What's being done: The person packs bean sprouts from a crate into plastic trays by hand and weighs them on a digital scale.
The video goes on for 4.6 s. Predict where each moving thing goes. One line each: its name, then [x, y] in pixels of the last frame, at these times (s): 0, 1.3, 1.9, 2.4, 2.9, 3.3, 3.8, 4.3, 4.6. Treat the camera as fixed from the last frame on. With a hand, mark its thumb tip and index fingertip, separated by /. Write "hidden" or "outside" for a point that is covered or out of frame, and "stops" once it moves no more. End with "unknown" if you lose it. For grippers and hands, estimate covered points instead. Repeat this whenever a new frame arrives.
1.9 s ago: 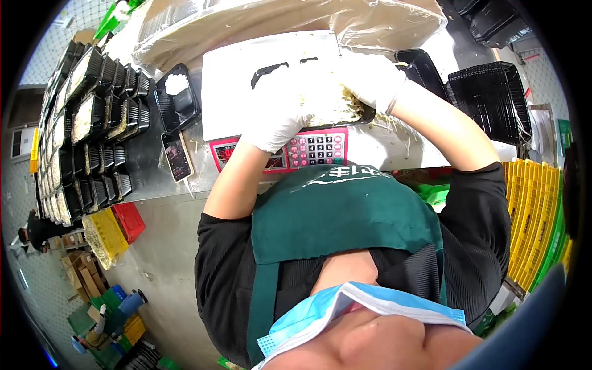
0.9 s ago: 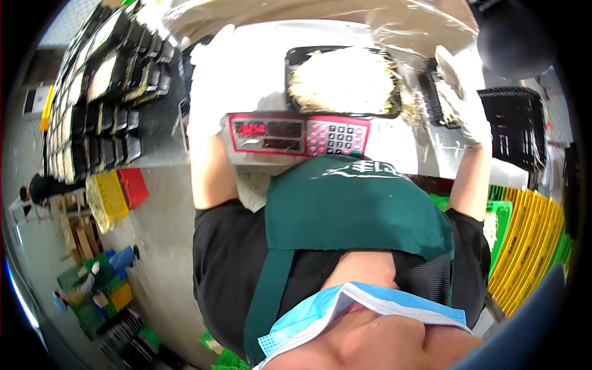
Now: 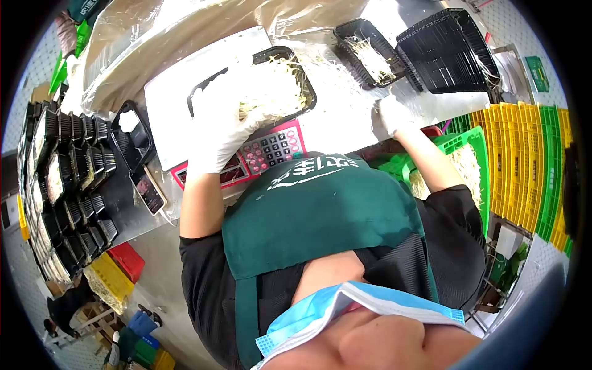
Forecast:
black plastic tray of bean sprouts: [253, 92] [228, 112] [232, 100] [234, 98] [223, 101] [227, 102] [226, 101] [234, 103] [234, 103]
clear plastic lid: hidden hidden hidden hidden hidden hidden hidden [252, 6] [221, 95]
left hand: [269, 110]/[256, 84] [238, 120]/[246, 94] [260, 109]/[247, 71] [260, 110]/[231, 61] [242, 131]/[191, 90] [238, 125]/[201, 96] [236, 125]/[198, 96] [110, 135]/[112, 113] [159, 140]/[141, 105]
right hand: [378, 105]/[381, 96] [382, 57]/[380, 52] [249, 14]/[247, 1] outside outside outside outside [264, 1]/outside [264, 65]/[256, 15]

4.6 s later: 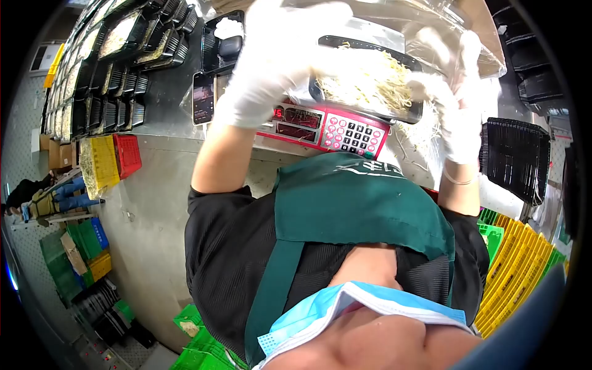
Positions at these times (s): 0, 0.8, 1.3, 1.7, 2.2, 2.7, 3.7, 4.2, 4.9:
black plastic tray of bean sprouts: [367, 80] [363, 83] [370, 81] [368, 79] [353, 81] [153, 94] [360, 301] hidden hidden
clear plastic lid: [370, 65] [360, 81] [368, 79] [368, 78] [353, 79] [153, 93] [360, 301] hidden hidden
left hand: [321, 54]/[317, 14] [354, 48]/[350, 26] [323, 84]/[326, 93] [288, 109]/[293, 132] [374, 101]/[383, 115] [154, 103]/[153, 98] [444, 264]/[455, 252] [472, 261]/[483, 243] [460, 265]/[477, 261]
right hand: [439, 77]/[450, 40] [407, 64]/[406, 68] [413, 105]/[407, 120] [435, 109]/[438, 105] [342, 40]/[354, 22] [438, 118]/[445, 101] [456, 295]/[465, 294] [467, 277]/[465, 280] [464, 284]/[463, 283]

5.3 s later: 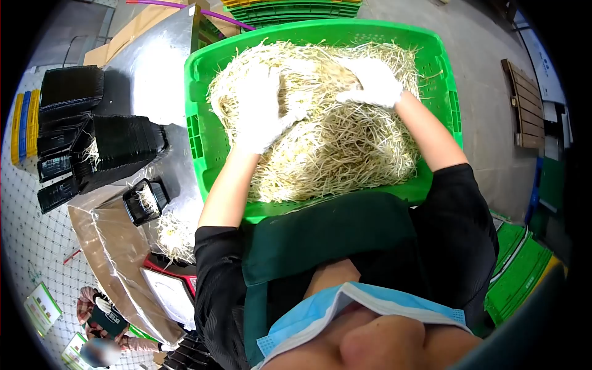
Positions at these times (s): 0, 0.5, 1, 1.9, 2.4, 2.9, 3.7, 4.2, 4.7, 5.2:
left hand: [304, 109]/[278, 69] [351, 102]/[343, 85] [395, 140]/[388, 133] [254, 172]/[253, 167] [273, 165]/[267, 113] [273, 144]/[246, 99] [284, 150]/[295, 124] [309, 132]/[275, 94] [284, 133]/[272, 108] [277, 139]/[277, 107]
right hand: [335, 91]/[337, 63] [354, 92]/[361, 78] [341, 78]/[340, 66] [311, 167]/[305, 134] [323, 158]/[296, 117] [343, 126]/[325, 79] [297, 99]/[304, 82] [321, 147]/[319, 93] [344, 122]/[325, 91] [308, 108]/[311, 67]

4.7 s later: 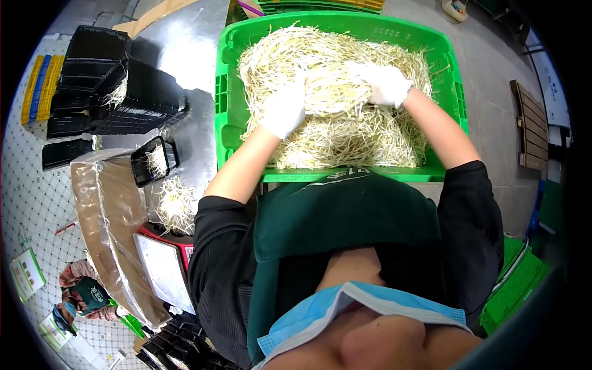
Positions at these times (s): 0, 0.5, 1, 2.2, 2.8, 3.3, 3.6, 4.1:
black plastic tray of bean sprouts: [154, 161] [154, 161] [154, 161] [206, 152] [230, 139] [158, 291] stops
small handful of bean sprouts: [157, 160] [157, 160] [157, 160] [219, 146] hidden hidden hidden hidden
large bunch of bean sprouts: [335, 91] [328, 95] [313, 81] [330, 79] [220, 114] [153, 282] [158, 281] [159, 283]
left hand: [307, 98]/[299, 74] [298, 106]/[304, 75] [215, 136]/[201, 117] [171, 181]/[170, 160] [220, 168]/[199, 158] [166, 294]/[166, 287] [190, 330]/[185, 324] [213, 332]/[221, 329]
right hand: [362, 93]/[348, 66] [333, 75]/[335, 48] [321, 96]/[323, 45] [333, 101]/[334, 54] [209, 149]/[198, 141] [168, 293]/[154, 293] [172, 290]/[164, 289] [172, 293]/[161, 292]

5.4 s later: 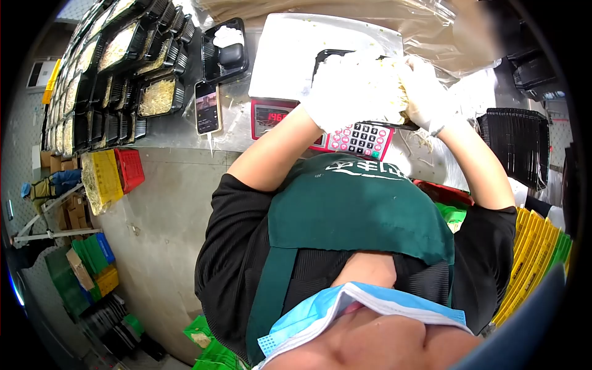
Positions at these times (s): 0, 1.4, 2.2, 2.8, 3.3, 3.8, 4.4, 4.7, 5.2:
black plastic tray of bean sprouts: [363, 88] [388, 87] [378, 83] [361, 85] [362, 82] [378, 81] [376, 83] [369, 81] [361, 83]
large bunch of bean sprouts: [372, 88] [389, 87] [378, 81] [361, 84] [371, 80] [382, 83] [378, 84] [369, 81] [371, 84]
left hand: [388, 105]/[392, 78] [363, 75]/[360, 38] [314, 66]/[307, 40] [306, 63]/[296, 29] [382, 104]/[378, 68] [376, 103]/[371, 73] [354, 99]/[344, 62] [334, 100]/[311, 62] [383, 108]/[382, 66]
right hand: [403, 87]/[396, 63] [543, 155]/[546, 146] [459, 91]/[470, 88] [427, 69]/[429, 39] [387, 92]/[386, 60] [523, 112]/[519, 98] [427, 65]/[415, 46] [445, 63]/[439, 55] [403, 48]/[403, 34]

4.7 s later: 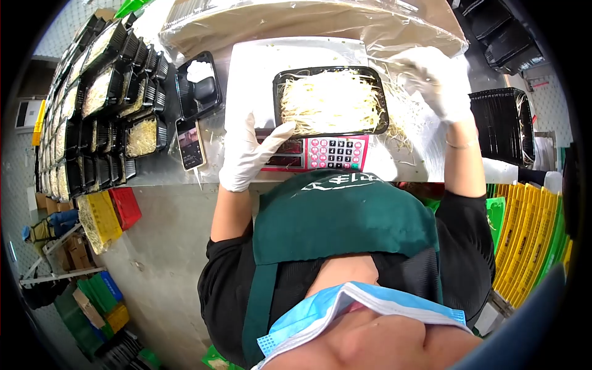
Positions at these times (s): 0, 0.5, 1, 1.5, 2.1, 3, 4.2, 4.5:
clear plastic lid: hidden hidden hidden [389, 12] [303, 88] [330, 102] [320, 101] [320, 102]
large bunch of bean sprouts: [330, 102] [335, 102] [328, 97] [335, 102] [335, 102] [330, 103] [319, 101] [317, 102]
left hand: [300, 126]/[273, 93] [350, 124]/[343, 83] [352, 118]/[335, 66] [335, 135]/[306, 73] [163, 91]/[220, 68] [287, 72]/[286, 61] [254, 129]/[274, 140] [322, 135]/[332, 139]
right hand: [404, 67]/[397, 59] [360, 61]/[359, 45] [384, 16]/[387, 16] [403, 8]/[406, 7] [407, 80]/[399, 62] [364, 68]/[353, 66] [369, 125]/[373, 139] [304, 57]/[315, 43]

